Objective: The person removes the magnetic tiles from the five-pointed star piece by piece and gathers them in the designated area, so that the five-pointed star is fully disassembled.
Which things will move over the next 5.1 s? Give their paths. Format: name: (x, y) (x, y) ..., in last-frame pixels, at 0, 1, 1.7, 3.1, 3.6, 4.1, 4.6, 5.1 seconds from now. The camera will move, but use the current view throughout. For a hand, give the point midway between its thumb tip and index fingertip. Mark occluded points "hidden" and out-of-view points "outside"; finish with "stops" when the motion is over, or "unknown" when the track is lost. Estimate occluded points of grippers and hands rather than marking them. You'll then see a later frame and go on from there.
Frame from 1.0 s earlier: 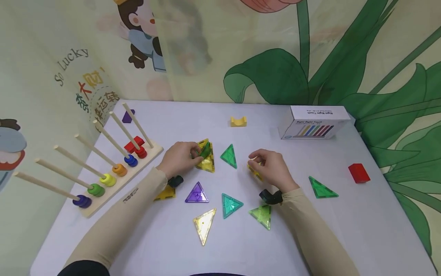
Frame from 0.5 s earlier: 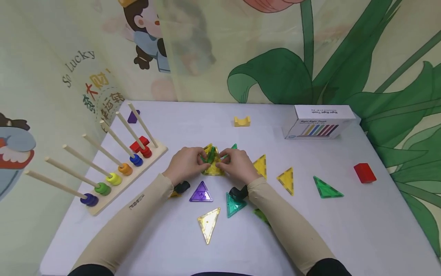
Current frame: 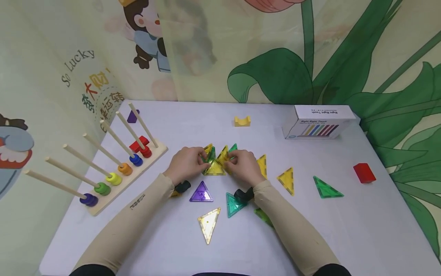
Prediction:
yellow triangular magnetic tile: (223, 156) (245, 183) stops
green triangular magnetic tile: (212, 155) (211, 155) (211, 157) (217, 154) (215, 159) (219, 156) (221, 157) (222, 165)
yellow triangular magnetic tile: (215, 169) (215, 169) (215, 169) (222, 170) (218, 170) (223, 174) (224, 175) (215, 172)
right hand: (225, 161) (250, 183) (215, 151) (215, 157) (213, 158) (216, 160) (218, 160) (222, 157)

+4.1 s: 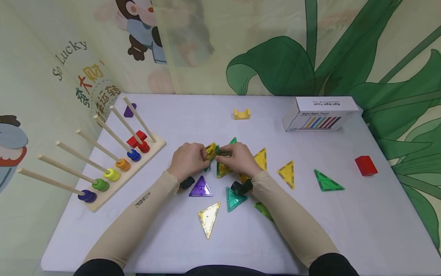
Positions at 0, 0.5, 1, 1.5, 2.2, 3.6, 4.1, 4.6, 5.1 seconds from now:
green triangular magnetic tile: (218, 152) (221, 153) (221, 161) (227, 165) (285, 149) stops
yellow triangular magnetic tile: (223, 169) (223, 171) (214, 168) (216, 177) (178, 215) (163, 224) stops
yellow triangular magnetic tile: (211, 150) (210, 149) (211, 151) (211, 151) (211, 151) (211, 154) (213, 153) (225, 156) (218, 145)
left hand: (205, 162) (204, 162) (211, 156) (214, 172) (181, 207) (203, 156) (204, 162) (203, 163) (199, 165)
right hand: (215, 155) (218, 156) (221, 153) (234, 163) (290, 149) (221, 157) (214, 159) (227, 158) (220, 143)

